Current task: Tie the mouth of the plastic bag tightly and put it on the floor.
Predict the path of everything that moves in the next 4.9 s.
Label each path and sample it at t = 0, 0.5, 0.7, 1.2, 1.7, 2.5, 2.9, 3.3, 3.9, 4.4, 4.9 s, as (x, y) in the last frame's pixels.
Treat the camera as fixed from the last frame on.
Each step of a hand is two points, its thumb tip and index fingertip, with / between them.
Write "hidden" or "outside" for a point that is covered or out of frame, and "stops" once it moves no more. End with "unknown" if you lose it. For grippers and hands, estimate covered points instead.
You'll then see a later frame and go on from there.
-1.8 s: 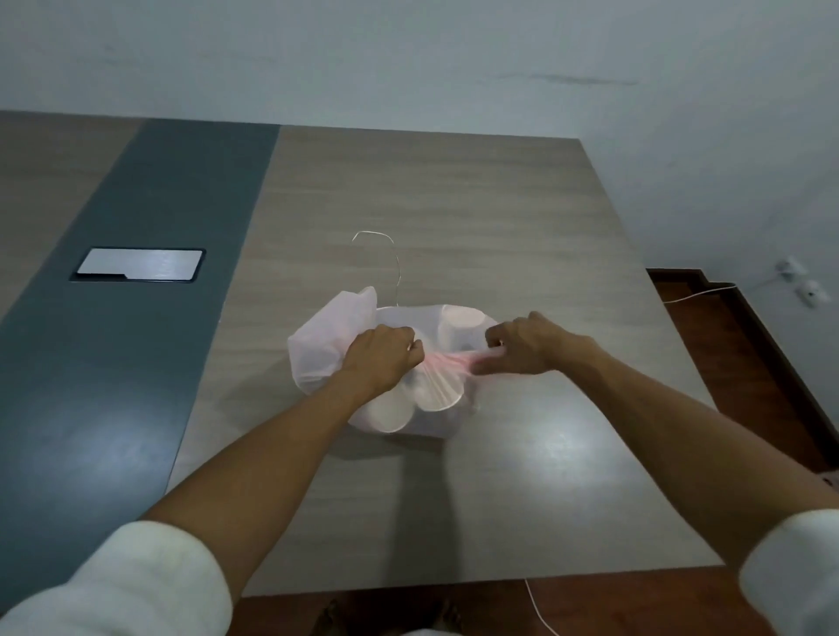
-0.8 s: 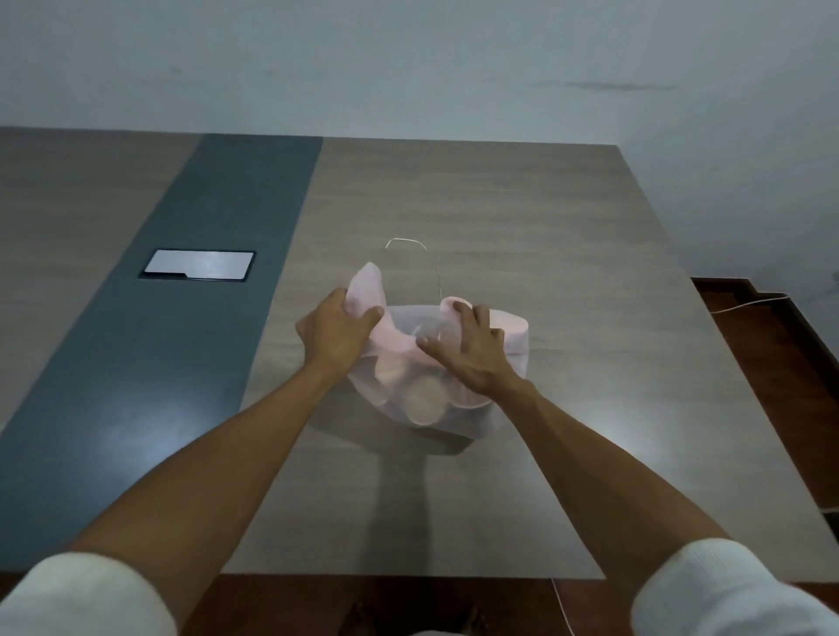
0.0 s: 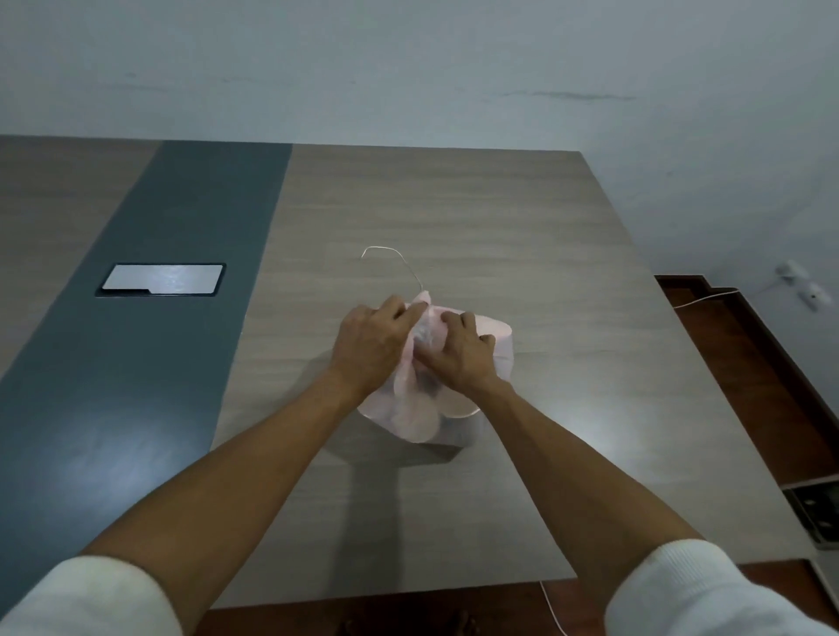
pink plastic bag of cups: (433, 378) (434, 373) (435, 374) (435, 375) (441, 371) (453, 386) (438, 392) (432, 402) (433, 408) (419, 393) (421, 390)
left hand: (403, 327)/(417, 303) (403, 330)/(398, 335) (419, 341)/(379, 303) (430, 311)/(424, 316) (427, 321)/(416, 314) (454, 320)/(439, 299) (446, 344)/(445, 327) (429, 318)/(427, 320) (448, 342)/(426, 340) (418, 316)/(398, 323) (424, 336)/(397, 345)
right hand: (416, 339)/(445, 317) (414, 343)/(454, 313) (416, 340)/(453, 313) (418, 332)/(449, 311) (467, 316)/(483, 311) (478, 318)/(488, 292) (453, 326)/(458, 298) (429, 342)/(439, 312) (435, 308)/(447, 319) (423, 361)/(440, 328) (464, 346)/(460, 364)

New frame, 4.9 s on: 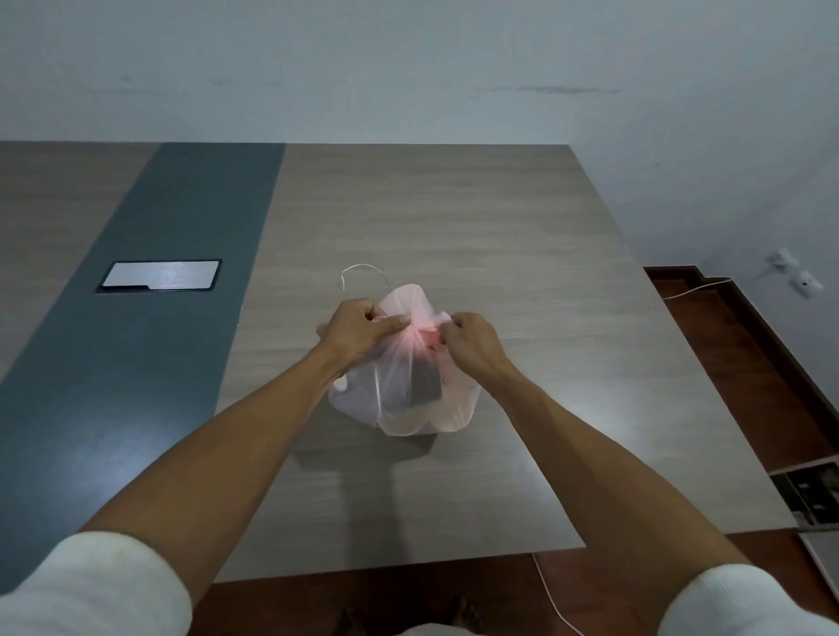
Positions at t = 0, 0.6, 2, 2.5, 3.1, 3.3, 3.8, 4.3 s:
left hand: (408, 318)/(382, 326) (406, 297)/(389, 319) (412, 327)/(405, 323) (409, 334)/(398, 336) (401, 324)/(383, 320) (401, 322)/(385, 321) (385, 322)/(376, 326) (372, 350)/(335, 350)
right hand: (448, 328)/(445, 346) (434, 291)/(430, 309) (422, 308)/(421, 320) (419, 315)/(423, 323) (426, 301)/(426, 330) (404, 333)/(421, 338) (442, 335)/(448, 341) (437, 342)/(456, 348)

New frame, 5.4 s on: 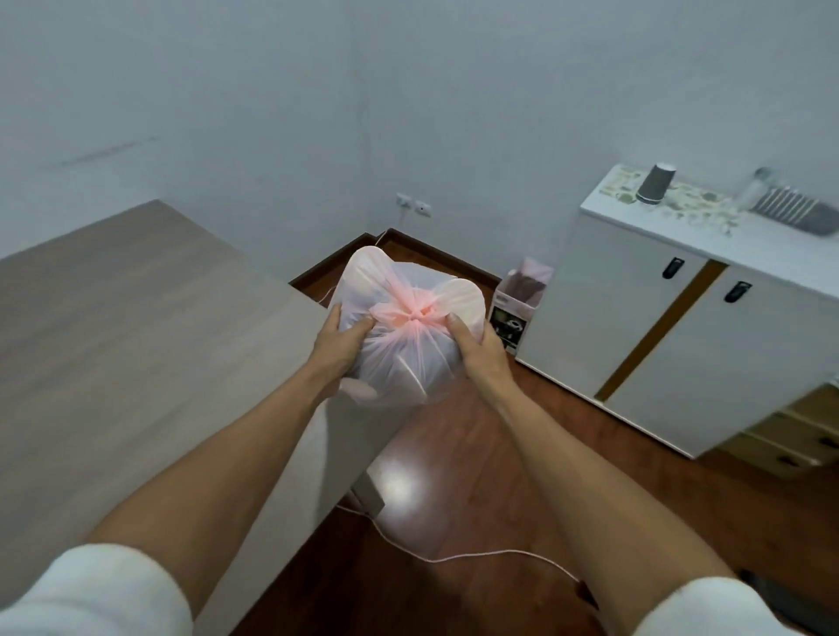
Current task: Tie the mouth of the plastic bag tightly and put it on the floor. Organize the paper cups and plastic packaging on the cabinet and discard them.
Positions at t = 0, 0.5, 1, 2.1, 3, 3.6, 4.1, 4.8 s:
pink plastic bag of cups: (408, 333) (520, 280) (516, 201) (481, 230) (474, 285) (477, 276) (477, 276) hidden
left hand: (377, 310)/(353, 297) (500, 259)/(473, 250) (497, 188)/(474, 187) (469, 223)/(458, 222) (465, 279)/(457, 278) (483, 198)/(479, 199) (554, 159)/(550, 159) (683, 164)/(681, 170)
right hand: (450, 313)/(460, 312) (560, 268)/(563, 274) (542, 190)/(554, 205) (495, 223)/(503, 235) (485, 284)/(497, 295) (506, 218)/(502, 221) (573, 168)/(572, 168) (740, 188)/(735, 186)

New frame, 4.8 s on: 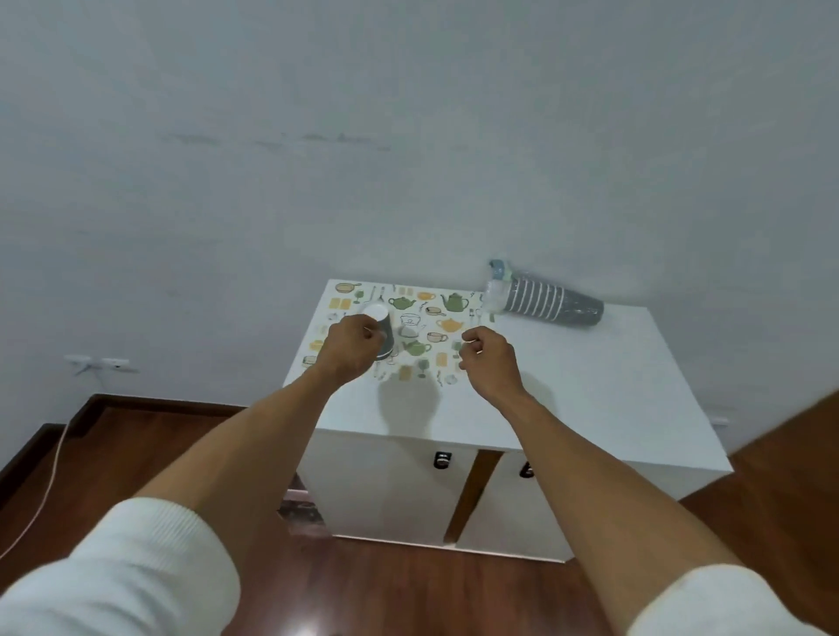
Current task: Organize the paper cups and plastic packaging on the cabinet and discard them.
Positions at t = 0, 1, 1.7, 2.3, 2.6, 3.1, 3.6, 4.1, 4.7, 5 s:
clear plastic cup sleeve: (534, 296) (531, 298) (529, 311) (526, 321) (529, 319) (528, 329) (556, 329) (560, 329) (501, 337) (489, 356)
stack of gray paper cups: (532, 296) (532, 296) (520, 303) (508, 303) (498, 305) (493, 311) (494, 315) (482, 289) (390, 252) (360, 267)
stack of gray paper cups: (574, 308) (574, 308) (552, 310) (547, 310) (523, 313) (521, 326) (542, 324) (552, 319) (499, 337) (470, 347)
left hand: (377, 334)/(381, 335) (500, 291)/(481, 274) (502, 284)/(499, 288) (489, 286)/(489, 288) (490, 316)/(487, 288) (480, 326)/(487, 294) (502, 330)/(487, 311) (473, 312)/(461, 283) (399, 278)/(383, 263) (370, 297)/(358, 272)
right hand: (469, 348)/(461, 342) (548, 316)/(571, 279) (578, 327)/(568, 297) (600, 329)/(593, 318) (529, 332)/(522, 273) (525, 348)/(519, 302) (513, 341)/(509, 312) (518, 327)/(518, 299) (452, 344)/(454, 308) (436, 361)/(441, 328)

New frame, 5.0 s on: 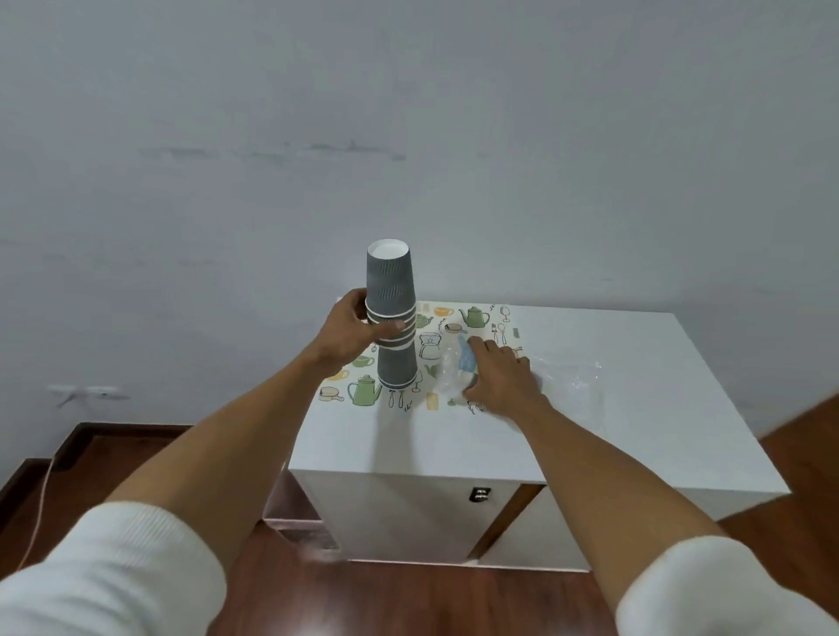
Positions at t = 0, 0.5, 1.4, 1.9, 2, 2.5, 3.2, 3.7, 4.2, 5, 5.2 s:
clear plastic cup sleeve: (522, 378) (520, 376) (492, 359) (499, 367) (500, 369) (525, 369) (511, 351) (497, 355) (497, 353) (508, 364) (501, 361)
stack of gray paper cups: (391, 295) (395, 326) (377, 309) (377, 322) stops
stack of gray paper cups: (505, 371) (504, 371) (472, 357) (477, 364) (471, 361) (442, 378) (388, 244) (373, 268) (373, 277) stops
single gray paper cup: (397, 366) (396, 377) (383, 356) stops
left hand: (401, 328)/(383, 298) (409, 354)/(387, 322) (392, 341)/(373, 328) (458, 373)/(446, 342) (463, 373)/(438, 335) (440, 406)/(426, 355) (408, 271)/(374, 238) (389, 290)/(360, 265) (425, 335)/(410, 330) (457, 348)/(456, 343) (442, 357)/(418, 355)
right hand: (470, 389)/(473, 352) (471, 391)/(471, 349) (455, 394)/(456, 322) (521, 377)/(509, 358) (527, 377)/(513, 373) (491, 397)/(473, 336) (475, 356)/(459, 324) (474, 360)/(454, 327) (448, 379)/(463, 318) (569, 355)/(572, 354) (564, 321)/(571, 325)

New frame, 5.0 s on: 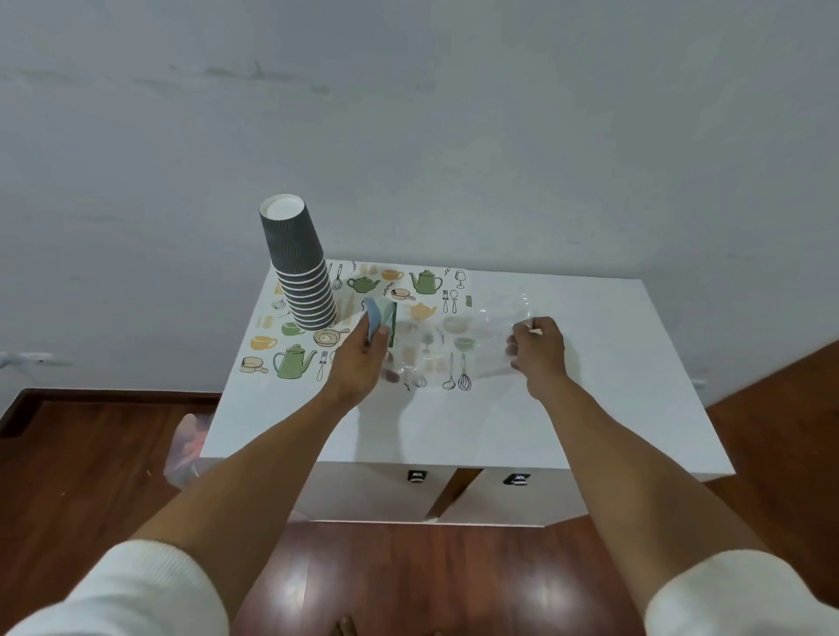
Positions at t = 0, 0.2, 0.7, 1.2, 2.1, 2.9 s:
clear plastic cup sleeve: (448, 341) (438, 339) (415, 343) (300, 376) (101, 409) (226, 464)
left hand: (388, 324)/(391, 317) (371, 335)/(346, 331) (401, 339)/(399, 323) (245, 339)/(272, 339) (67, 402)/(79, 407) (211, 464)/(207, 460)
right hand: (519, 331)/(521, 329) (511, 293)/(518, 298) (455, 290)/(471, 269) (329, 353)/(316, 353) (112, 413)/(132, 400) (249, 451)/(260, 441)

